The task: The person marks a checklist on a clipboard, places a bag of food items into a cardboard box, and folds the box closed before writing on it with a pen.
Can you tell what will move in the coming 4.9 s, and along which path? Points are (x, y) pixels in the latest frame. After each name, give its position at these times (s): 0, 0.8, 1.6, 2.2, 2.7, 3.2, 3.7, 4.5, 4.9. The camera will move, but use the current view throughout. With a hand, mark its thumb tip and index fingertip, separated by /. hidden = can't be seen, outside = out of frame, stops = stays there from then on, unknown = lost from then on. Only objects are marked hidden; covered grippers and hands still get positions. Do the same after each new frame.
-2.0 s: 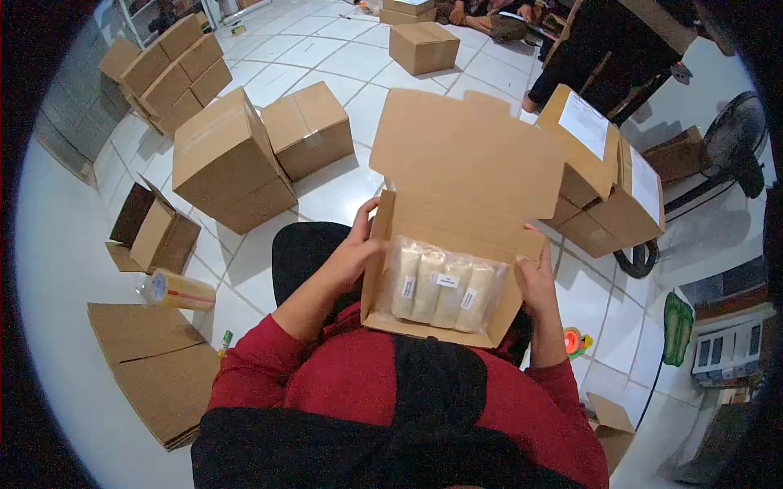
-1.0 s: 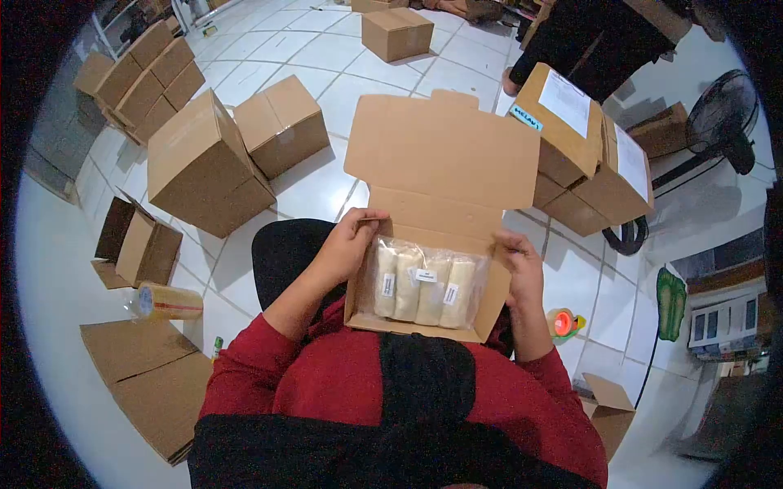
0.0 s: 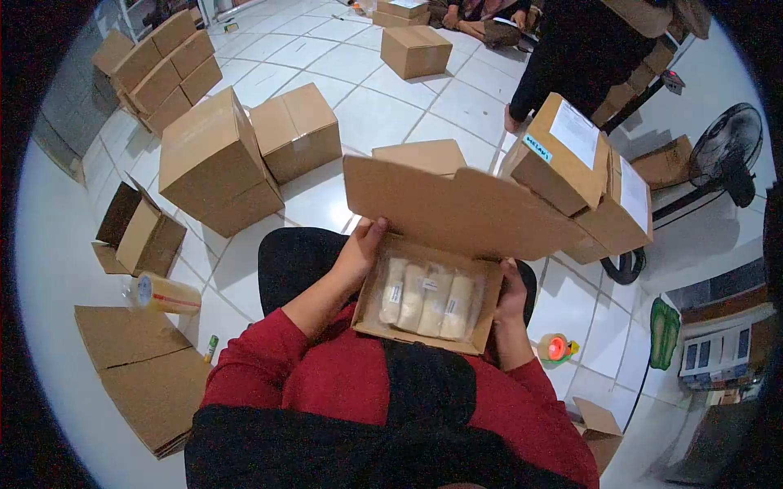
small brown cardboard mailer box: (438, 257) (511, 287) (502, 311) (496, 312) (498, 313) (512, 292) (512, 285) (515, 279) (516, 279)
left hand: (382, 219)/(389, 218) (475, 242)/(474, 234) (457, 279)/(477, 259) (458, 244)/(466, 258) (466, 285)/(459, 244) (496, 269)/(485, 231) (497, 261)/(495, 220) (478, 290)/(476, 255) (481, 292)/(485, 253)
right hand: (504, 265)/(493, 250) (566, 315)/(574, 304) (553, 354)/(556, 323) (547, 346)/(550, 324) (543, 333)/(543, 318) (558, 299)/(556, 286) (547, 301)/(563, 290) (500, 325)/(511, 286) (496, 328)/(509, 277)

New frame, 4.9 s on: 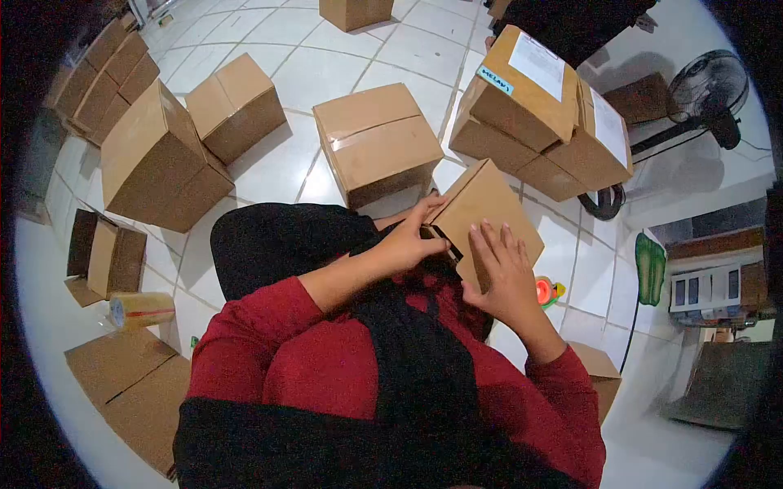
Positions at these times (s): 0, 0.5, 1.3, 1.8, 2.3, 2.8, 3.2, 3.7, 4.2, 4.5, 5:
small brown cardboard mailer box: (485, 227) (483, 225) (482, 224) (495, 223) (490, 230) (492, 227) (494, 234) (493, 233) (488, 236) (481, 255) (483, 254)
right hand: (468, 285)/(476, 227) (465, 284)/(474, 231) (474, 269)/(476, 229) (474, 268)/(478, 234) (505, 250)/(505, 223) (517, 257)/(520, 237) (516, 291)/(523, 275) (488, 276)/(489, 245) (473, 284)/(490, 218) (455, 286)/(486, 207) (461, 287)/(482, 217)

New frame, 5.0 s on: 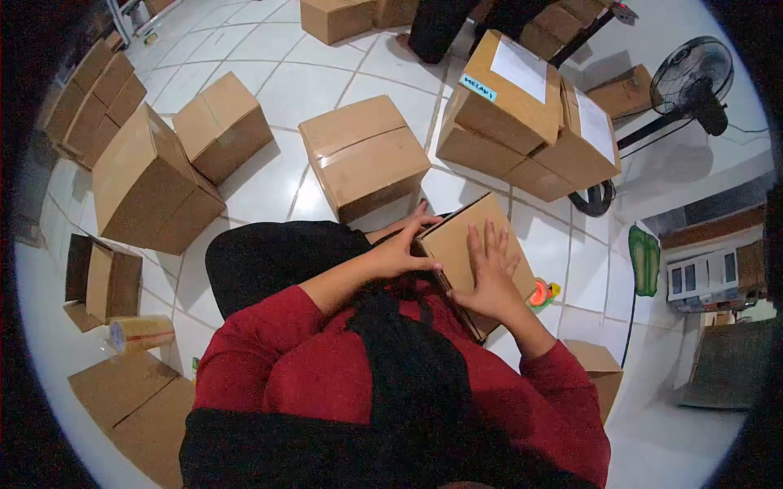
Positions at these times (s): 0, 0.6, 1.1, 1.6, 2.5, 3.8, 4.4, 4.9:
small brown cardboard mailer box: (475, 263) (479, 259) (479, 261) (482, 257) (487, 259) (486, 276) (523, 309) (523, 309)
brown clipboard with checklist: (514, 86) (514, 86) (514, 86) (514, 86) (514, 86) (532, 96) (430, 149) (425, 164)
left hand: (433, 266)/(435, 220) (442, 261)/(435, 220) (451, 258)/(437, 214) (454, 262)/(441, 220) (457, 270)/(438, 220) (430, 251)/(422, 235) (353, 206)/(337, 156) (332, 219)/(318, 167)
right hand: (455, 296)/(472, 226) (462, 284)/(481, 220) (476, 282)/(483, 234) (473, 278)/(477, 236) (453, 285)/(470, 244) (571, 168)/(565, 155) (563, 263)/(549, 256) (494, 324)/(519, 321)

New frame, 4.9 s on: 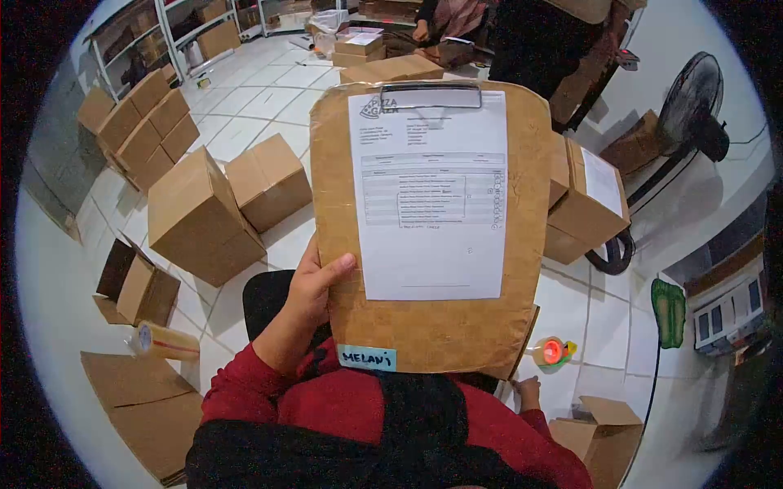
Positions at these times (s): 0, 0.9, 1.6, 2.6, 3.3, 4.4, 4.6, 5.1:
small brown cardboard mailer box: (517, 355) (517, 355) (517, 355) (517, 355) (517, 355) (517, 355) (517, 355) (472, 317)
brown clipboard with checklist: (429, 224) (427, 223) (425, 225) (412, 235) (307, 216) (274, 278) (279, 306) (276, 292)
black pen: hidden hidden hidden (507, 386) hidden (409, 323) (425, 320) (512, 288)
left hand: (349, 256)/(344, 220) (347, 261)/(346, 224) (347, 261)/(345, 228) (332, 280)/(329, 248) (240, 270)/(237, 258) (234, 307)/(228, 291) (244, 328)/(238, 314) (421, 307)/(419, 268)
right hand: (509, 383)/(535, 380) (496, 382)/(507, 361) (488, 387)/(505, 362) (518, 378)/(523, 375) (491, 298)/(491, 289) (403, 326)/(406, 320) (414, 333)/(423, 328) (518, 284)/(510, 268)

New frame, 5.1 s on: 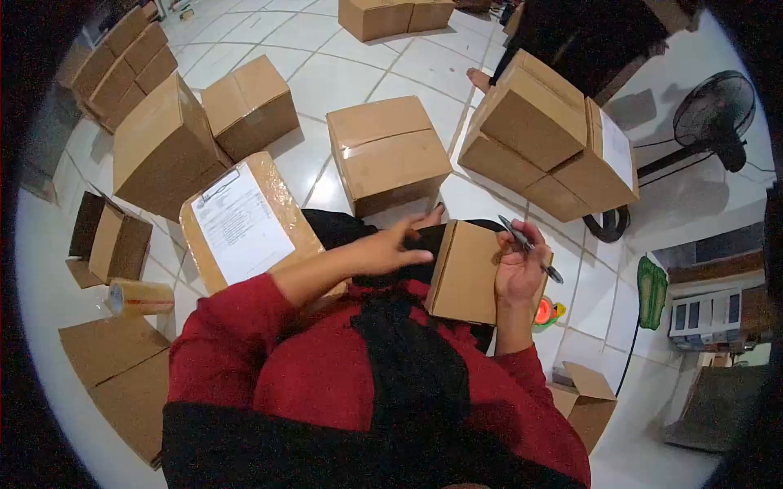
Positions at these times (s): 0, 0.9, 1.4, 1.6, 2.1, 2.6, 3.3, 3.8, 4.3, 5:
small brown cardboard mailer box: (480, 274) (495, 277) stops
black pen: (530, 248) (512, 271) (505, 277) (503, 276) (503, 276) (504, 275) (506, 277) (508, 278) stops
left hand: (424, 258)/(423, 211) (461, 282)/(457, 239) stops
right hand: (537, 245)/(527, 224) (478, 250)/(491, 252) (473, 254)/(481, 259) (472, 254)/(480, 258) (473, 255)/(483, 261) (474, 254)/(484, 259) (478, 254)/(486, 260) (479, 256)/(487, 261) stops

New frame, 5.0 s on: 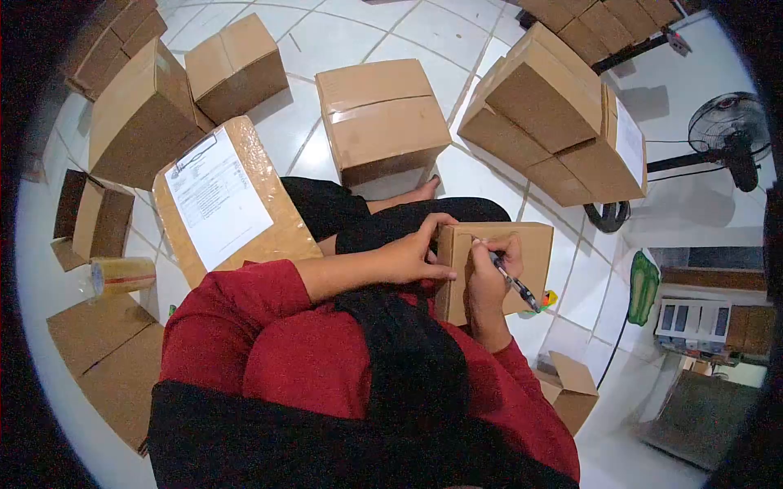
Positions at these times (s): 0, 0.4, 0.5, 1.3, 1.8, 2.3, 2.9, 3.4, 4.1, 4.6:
small brown cardboard mailer box: (493, 271) (493, 272) (494, 272) (494, 272) (493, 272) (493, 273) (494, 273) (494, 274) (497, 275) (460, 159)
black pen: (508, 275) (508, 277) (510, 276) (522, 268) (518, 275) (518, 276) (518, 276) (518, 276) hidden hidden
left hand: (451, 275)/(452, 224) (453, 277)/(453, 225) (453, 276)/(452, 225) (454, 277)/(454, 225) (453, 277)/(453, 224) (454, 277)/(453, 225) (453, 278)/(453, 226) (455, 278)/(455, 225) (452, 275)/(450, 225) (389, 142)/(396, 132)
right hand: (480, 242)/(489, 250) (482, 243)/(491, 253) (482, 242)/(491, 252) (491, 241)/(501, 251) (488, 242)/(496, 252) (490, 243)/(499, 251) (491, 242)/(499, 252) (493, 245)/(501, 251) (563, 261)/(558, 251) (536, 183)/(520, 174)

